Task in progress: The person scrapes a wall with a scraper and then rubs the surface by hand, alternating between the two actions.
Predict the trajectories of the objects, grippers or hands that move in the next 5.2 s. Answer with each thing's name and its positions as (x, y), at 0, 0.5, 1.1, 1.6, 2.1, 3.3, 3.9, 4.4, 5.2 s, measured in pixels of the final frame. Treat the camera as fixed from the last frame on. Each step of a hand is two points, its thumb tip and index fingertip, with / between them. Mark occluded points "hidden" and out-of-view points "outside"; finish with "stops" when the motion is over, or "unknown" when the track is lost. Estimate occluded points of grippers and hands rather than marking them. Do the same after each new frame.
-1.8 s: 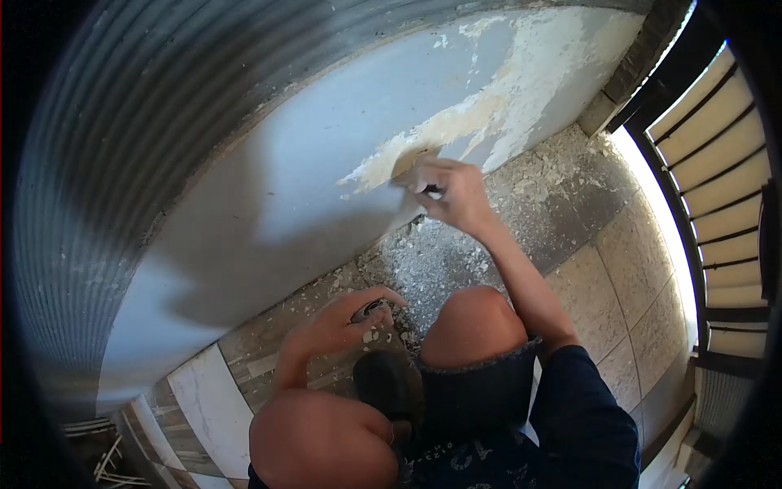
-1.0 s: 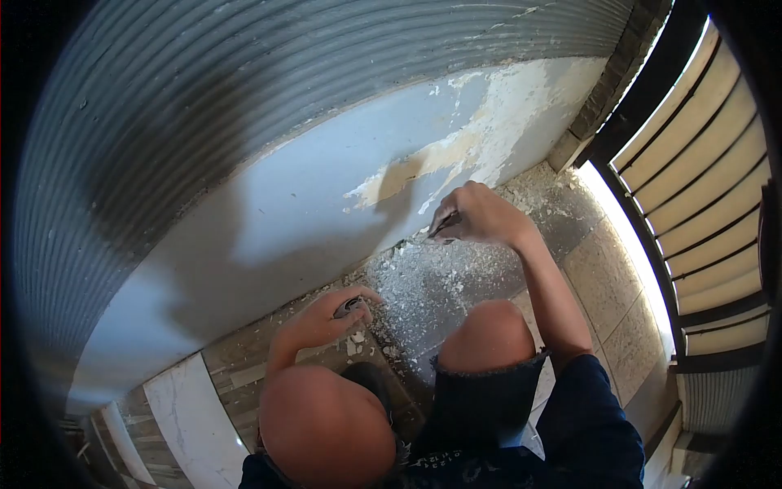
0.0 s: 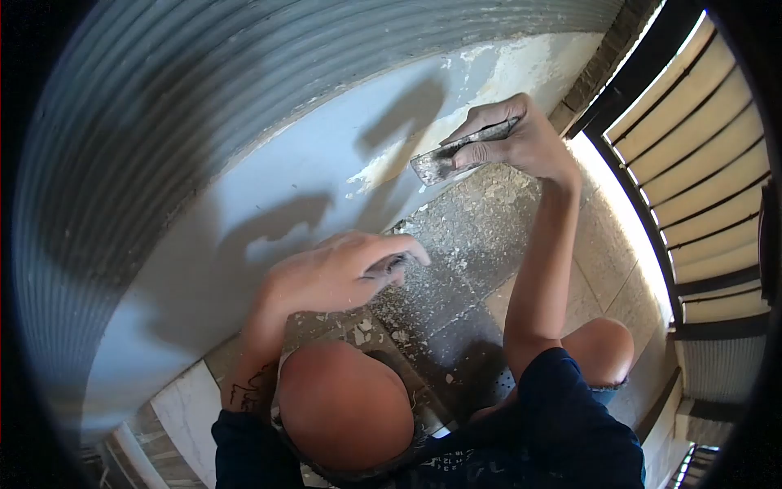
flat metal scraper blade: (459, 152) (453, 174) (440, 170) (437, 173) (417, 178) (436, 179) (435, 176) (427, 184) (441, 180)
wide dusty metal scraper: (386, 265) (392, 336) (424, 314) (436, 327) (439, 326) (449, 323) (455, 325) (453, 325) (458, 333)
left hand: (397, 271)/(425, 257) (423, 347)/(448, 318) (414, 315)/(439, 282) (426, 335)/(454, 304) (426, 337)/(451, 302) (430, 335)/(457, 303) (439, 333)/(458, 313) (437, 333)/(455, 313) (433, 339)/(464, 311)
right hand: (456, 161)/(447, 143) (445, 178)/(443, 168) (431, 171)/(431, 169) (434, 172)/(433, 167) (420, 177)/(422, 172) (437, 179)/(441, 174) (427, 179)/(430, 172) (424, 188)/(427, 185) (425, 184)/(431, 181)

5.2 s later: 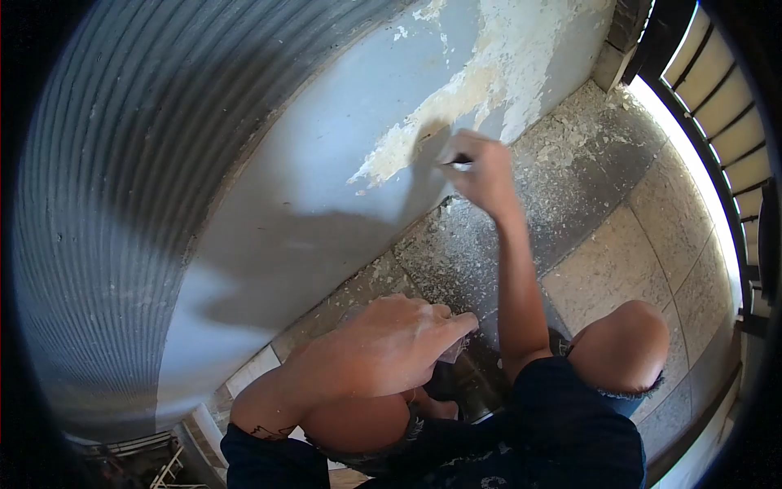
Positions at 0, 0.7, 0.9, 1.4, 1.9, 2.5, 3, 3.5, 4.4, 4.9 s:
flat metal scraper blade: (456, 160) (454, 161) (427, 175) (455, 160) (426, 173) (439, 161) (427, 182) (400, 188) (472, 156) (463, 160)
wide dusty metal scraper: (451, 350) (451, 348) (454, 349) (452, 354) (450, 343) (449, 343) (461, 338) (468, 339) (449, 340) (448, 340)
left hand: (420, 354)/(463, 324) (418, 355)/(465, 323) (418, 357)/(466, 324) (418, 357)/(466, 327) (425, 353)/(460, 326) (416, 354)/(457, 321) (425, 347)/(459, 321) (439, 344)/(460, 326) (414, 346)/(446, 324) (419, 347)/(444, 326)
right hand: (438, 168)/(442, 164) (442, 168)/(444, 161) (425, 178)/(427, 172) (446, 165)/(452, 157) (428, 178)/(426, 170) (432, 166)/(431, 153) (421, 187)/(417, 176) (392, 197)/(387, 190) (459, 155)/(458, 149) (446, 156)/(446, 155)

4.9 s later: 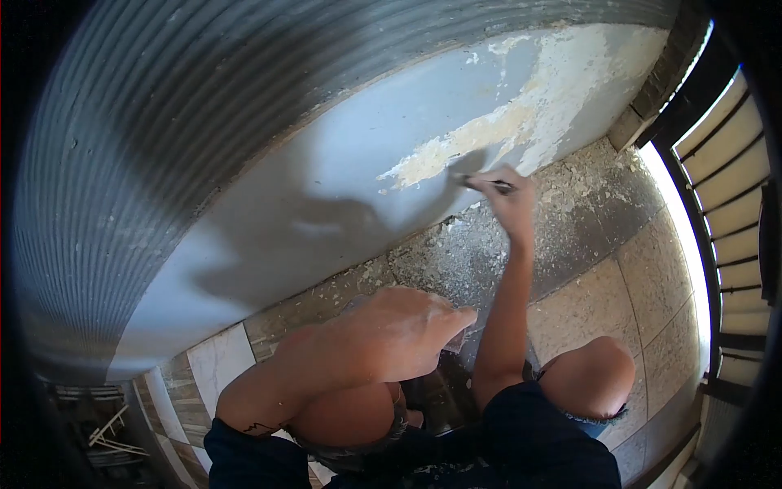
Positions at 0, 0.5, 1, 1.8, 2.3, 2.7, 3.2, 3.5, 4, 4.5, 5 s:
flat metal scraper blade: (485, 185) (451, 187) (462, 191) (470, 194) (467, 196) (451, 194) (473, 191) (473, 192) (444, 196) (469, 192) (450, 194)
wide dusty metal scraper: (453, 341) (464, 342) (465, 348) (478, 356) (474, 354) (473, 354) (472, 354) (468, 353) (477, 348) (473, 351) (481, 351)
left hand: (425, 344)/(451, 328) (433, 344)/(464, 328) (434, 349)/(469, 329) (446, 355)/(475, 335) (442, 356)/(473, 334) (441, 360)/(472, 335) (442, 356)/(471, 334) (436, 358)/(468, 336) (446, 351)/(479, 329) (439, 354)/(474, 332) (447, 354)/(478, 332)
right hand: (471, 177)/(471, 177) (440, 187)/(441, 184) (448, 190)/(450, 185) (455, 190)/(459, 187) (453, 190)/(457, 190) (444, 192)/(450, 192) (447, 191)/(451, 190) (449, 191)/(457, 189) (432, 193)/(437, 192) (447, 189)/(453, 188) (437, 192)/(442, 191)

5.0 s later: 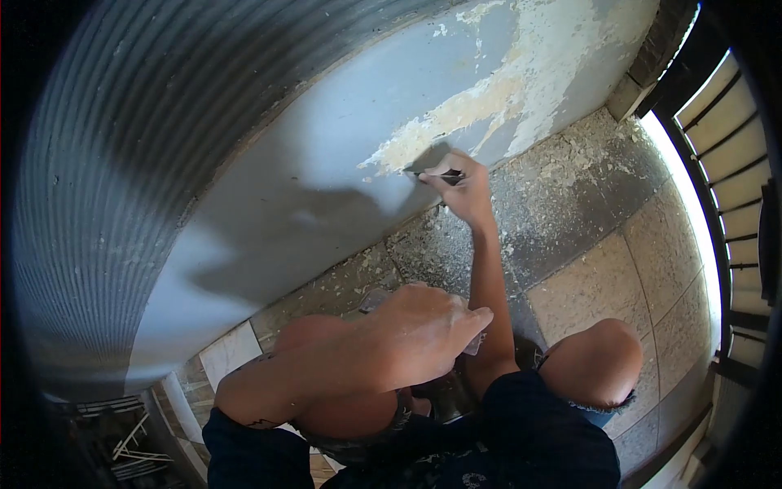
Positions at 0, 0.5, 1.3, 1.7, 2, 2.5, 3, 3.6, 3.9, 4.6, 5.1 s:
wide dusty metal scraper: (473, 344) (465, 351) (474, 343) (467, 346) (493, 341) (493, 334) (502, 326) (492, 322) (493, 325) (493, 335) (490, 337)
left hand: (437, 349)/(469, 323) (431, 354)/(468, 326) (437, 348)/(469, 322) (435, 344)/(474, 321) (475, 337)/(548, 263) (472, 333)/(550, 261) (489, 309)/(564, 234) (472, 309)/(526, 248) (475, 313)/(528, 253) (477, 327)/(526, 267) (468, 327)/(520, 268)
right hand: (424, 175)/(430, 174) (438, 166)/(442, 164) (431, 176)/(437, 172) (421, 175)/(428, 173) (420, 174)/(423, 171) (427, 174)/(435, 172) (429, 176)/(432, 173) (424, 178)/(433, 177) (418, 178)/(422, 174) (423, 180)/(422, 174) (426, 174)/(429, 168)

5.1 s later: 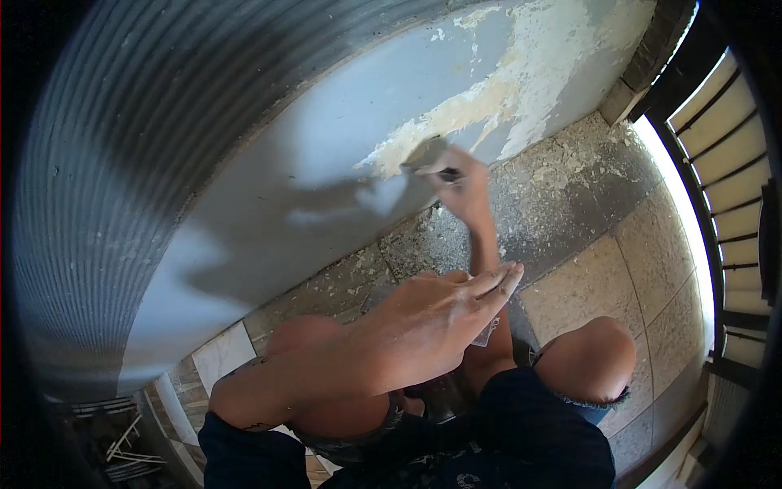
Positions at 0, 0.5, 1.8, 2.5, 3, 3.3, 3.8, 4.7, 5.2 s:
flat metal scraper blade: (437, 172) (422, 183) (416, 181) (422, 177) (428, 180) (423, 177) (438, 173) (413, 180) (435, 169)
left hand: (462, 323)/(513, 265) (460, 328)/(512, 272) (461, 327)/(511, 274) (465, 331)/(509, 280) (463, 331)/(515, 278) (465, 334)/(519, 279) (463, 332)/(513, 277) (466, 333)/(519, 278) (465, 343)/(512, 282)
right hand: (420, 175)/(424, 169) (414, 182)/(418, 180) (406, 178)/(416, 175) (409, 175)/(418, 175) (409, 177)/(418, 177) (413, 175)/(419, 170) (418, 174)/(425, 172) (404, 176)/(412, 175) (420, 170)/(420, 166)

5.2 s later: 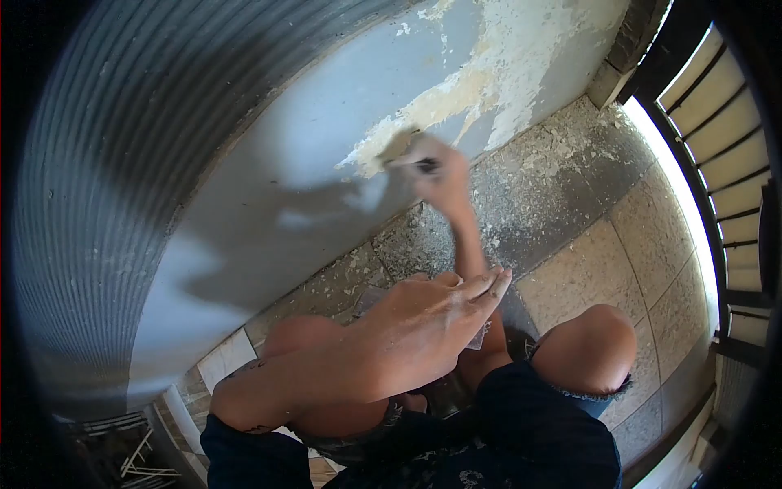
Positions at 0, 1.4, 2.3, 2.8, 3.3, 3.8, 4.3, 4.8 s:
flat metal scraper blade: (415, 164) (400, 166) (423, 166) (397, 169) (390, 168) (393, 161) (387, 165) (365, 176)
wide dusty metal scraper: (477, 336) (480, 342) (484, 349) (492, 351) (495, 360) (496, 358) (508, 349) (510, 349)
left hand: (451, 336)/(496, 272) (455, 334)/(502, 277) (469, 342)/(507, 282) (473, 341)/(509, 279) (467, 355)/(511, 293) (475, 350)/(515, 286) (483, 342)/(529, 288) (488, 349)/(535, 288)
right hand: (401, 166)/(400, 162) (390, 163)/(395, 155) (399, 165)/(407, 158) (380, 163)/(389, 158) (373, 168)/(383, 164) (383, 157)/(386, 157) (378, 161)/(381, 158) (361, 172)/(370, 166)

